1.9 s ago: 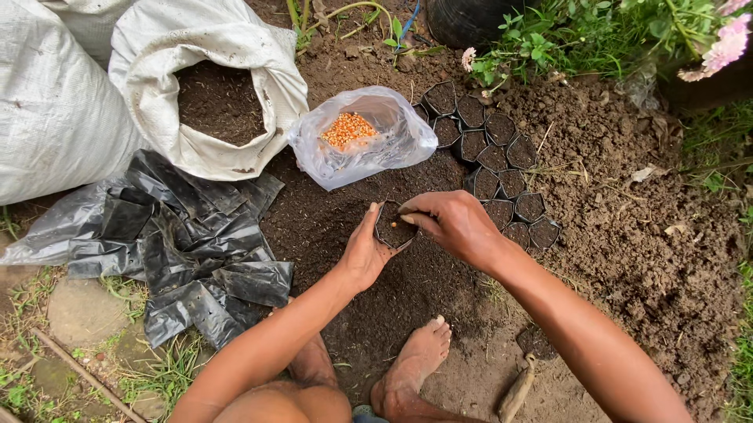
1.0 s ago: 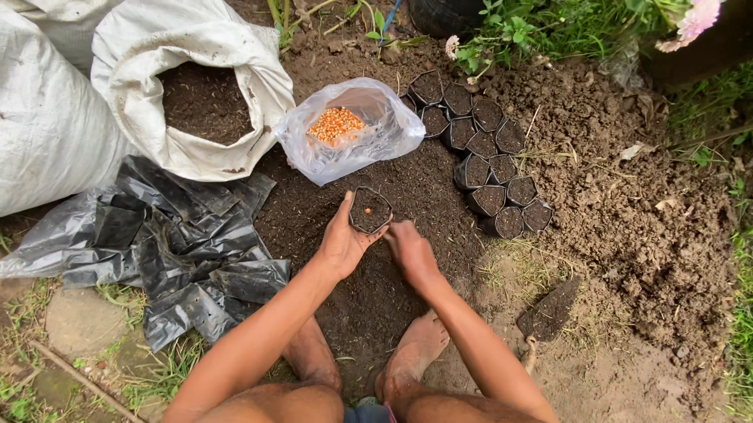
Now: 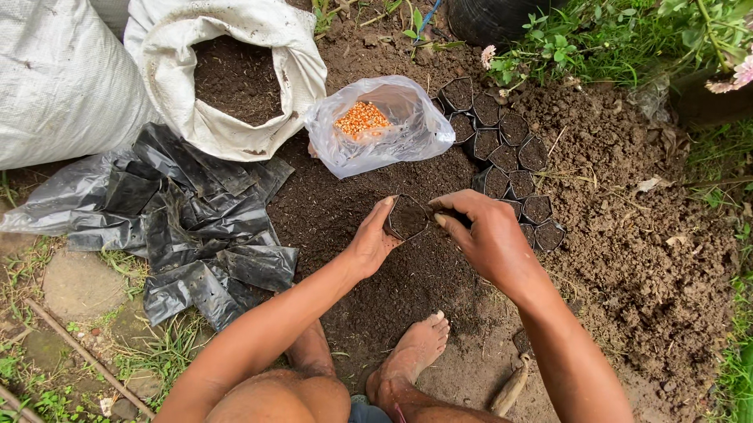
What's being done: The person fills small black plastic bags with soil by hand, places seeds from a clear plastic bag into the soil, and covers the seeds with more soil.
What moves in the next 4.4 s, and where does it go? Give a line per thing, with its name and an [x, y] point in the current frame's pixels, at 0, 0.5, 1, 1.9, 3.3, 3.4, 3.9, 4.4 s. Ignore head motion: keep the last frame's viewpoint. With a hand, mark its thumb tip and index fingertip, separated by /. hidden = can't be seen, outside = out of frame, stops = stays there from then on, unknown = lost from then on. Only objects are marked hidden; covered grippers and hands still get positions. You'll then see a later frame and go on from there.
small black soil-filled planting bag: [406, 219] [409, 221] [407, 226] [398, 219] [397, 225] [396, 221] [396, 227] [392, 231]
left hand: [394, 197]/[398, 192] [398, 198]/[401, 191] [390, 205]/[403, 200] [380, 202]/[392, 196] [390, 196]/[405, 194] [385, 200]/[400, 195] [382, 203]/[397, 199] [384, 212]/[397, 208]
right hand: [439, 220]/[430, 209] [434, 217]/[430, 208] [421, 213]/[414, 208] [444, 236]/[440, 228] [388, 244]/[397, 202] [390, 259]/[392, 216] [396, 254]/[402, 211] [381, 275]/[377, 227]

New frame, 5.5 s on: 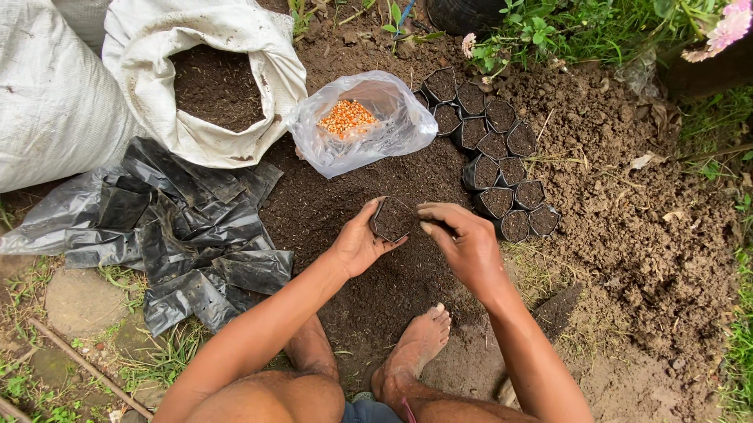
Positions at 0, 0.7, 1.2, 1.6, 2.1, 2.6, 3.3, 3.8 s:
small black soil-filled planting bag: [393, 220] [384, 223] [387, 226] [388, 237] [394, 246] [456, 240] [542, 162] [550, 159]
left hand: [376, 202]/[388, 199] [372, 207]/[386, 203] [373, 208]/[384, 203] [375, 218]/[387, 211] [380, 228]/[396, 220] [378, 240]/[393, 237] [361, 259]/[373, 258] [363, 260]/[374, 259]
right hand: [421, 228]/[417, 219] [373, 266]/[372, 218] [378, 256]/[372, 215] [380, 258]/[377, 210] [393, 269]/[391, 233] [445, 263]/[444, 224] [530, 179]/[538, 151] [529, 182]/[555, 133]

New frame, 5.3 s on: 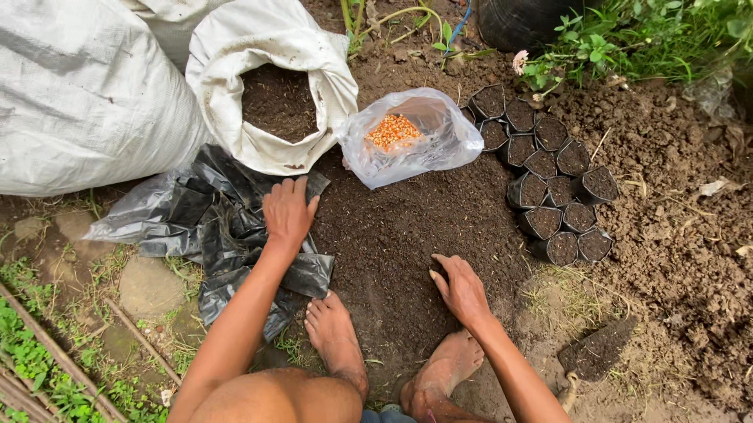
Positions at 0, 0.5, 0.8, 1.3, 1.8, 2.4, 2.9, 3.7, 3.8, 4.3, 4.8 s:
empty black plastic planting bag: [311, 187] [316, 175] [340, 202] [409, 257] [415, 278] [422, 287] [411, 293] [433, 301] [445, 306] [430, 286] [419, 273]
left hand: [318, 196]/[302, 180] [311, 179]/[309, 182] [320, 179]/[324, 188] [405, 233]/[400, 245] [416, 236]/[400, 251] [433, 240]/[424, 257] [432, 241]/[426, 261] [436, 244]/[425, 262] [445, 269]/[438, 273] [431, 247]/[429, 246] [420, 249]/[423, 241]
right hand: [432, 274]/[434, 259] [432, 275]/[434, 259] [434, 268]/[436, 258] [433, 251]/[435, 241] [443, 258]/[436, 269] [439, 272]/[444, 255] [448, 262]/[446, 271] [447, 265]/[456, 275] [453, 262]/[456, 271] [455, 268]/[458, 268] [445, 269]/[453, 260]

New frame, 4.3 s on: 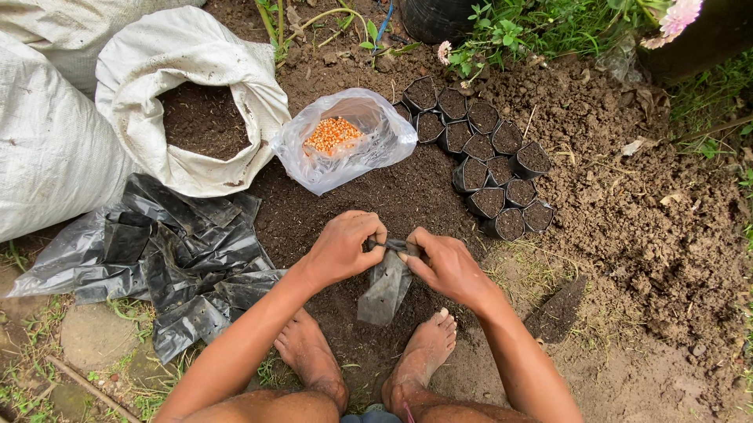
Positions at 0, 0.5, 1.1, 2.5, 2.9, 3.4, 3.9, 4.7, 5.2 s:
empty black plastic planting bag: [387, 282] [374, 271] [386, 258] [402, 253] [402, 259] [406, 269] [391, 274] [402, 266] [409, 262]
left hand: [381, 243]/[379, 243] [372, 247]/[372, 239] [381, 254]/[383, 245] [390, 235]/[390, 241] [383, 230]/[374, 250] [396, 261]/[384, 265] [387, 243]/[379, 256] [387, 241]/[386, 253] [404, 265]/[390, 266]
right hand: [408, 260]/[411, 260] [398, 263]/[404, 253] [414, 244]/[419, 247] [420, 234]/[421, 238] [404, 245]/[417, 246] [416, 242]/[426, 241] [417, 250]/[423, 248] [424, 255]/[423, 268] [423, 250]/[427, 246]

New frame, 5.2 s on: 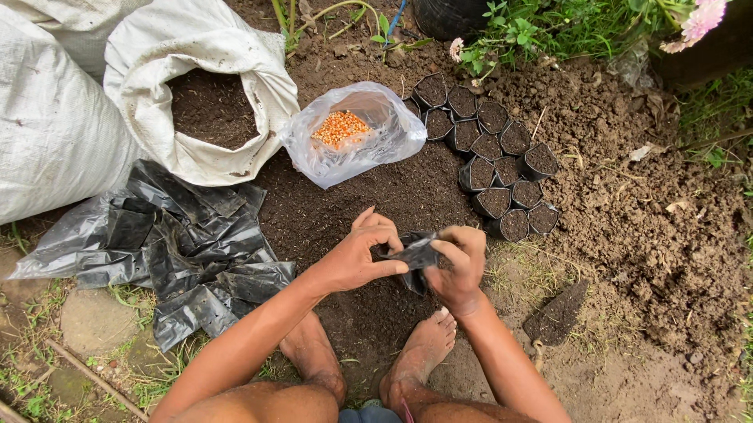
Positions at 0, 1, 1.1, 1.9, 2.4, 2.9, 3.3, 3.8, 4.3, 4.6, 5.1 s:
empty black plastic planting bag: [415, 258] [402, 264] [402, 268] [400, 262] [404, 261] [399, 273] [401, 270] [396, 275] [406, 267] [405, 257] [406, 273]
left hand: [410, 261]/[396, 261] [397, 248]/[377, 257] [395, 251]/[378, 256] [398, 236]/[396, 249] [396, 235]/[390, 252] [400, 240]/[396, 256] [406, 245]/[404, 246] [405, 238]/[403, 250] [403, 241]/[396, 250] [412, 250]/[406, 247] [403, 241]/[405, 242]
right hand: [429, 246]/[434, 243] [423, 243]/[410, 232] [427, 245]/[410, 232] [420, 247]/[421, 253] [425, 251]/[428, 256] [418, 254]/[413, 251] [421, 248]/[416, 246] [413, 252]/[409, 251] [427, 248]/[428, 256] [422, 251]/[425, 259] [446, 248]/[429, 229]

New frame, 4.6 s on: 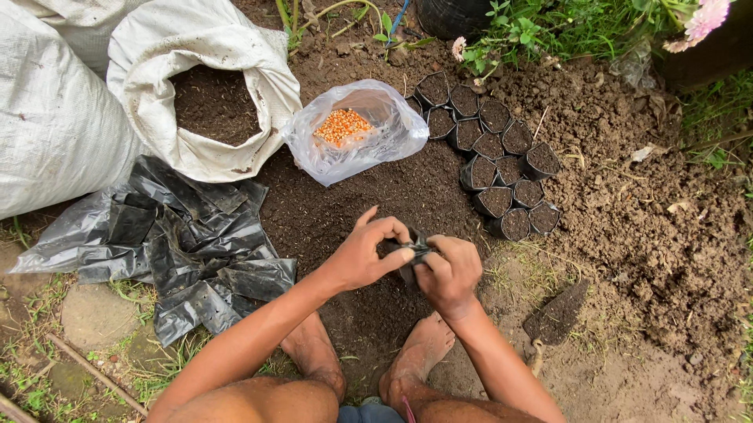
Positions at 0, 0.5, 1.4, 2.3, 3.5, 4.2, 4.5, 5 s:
empty black plastic planting bag: [407, 254] [408, 269] [399, 280] [399, 283] [396, 282] [391, 283] stops
left hand: [413, 246]/[407, 244] [405, 237]/[407, 238] [401, 246]/[394, 261] [405, 250]/[397, 262] [403, 261]/[404, 263] [396, 247]/[390, 261] [397, 249]/[383, 266] [402, 257]/[384, 263]
right hand: [424, 248]/[427, 256] [448, 245]/[431, 226] [417, 249]/[417, 266] [405, 262]/[413, 272] [408, 250]/[419, 268] [406, 263]/[413, 274] [403, 271]/[415, 279] [407, 261]/[413, 275]

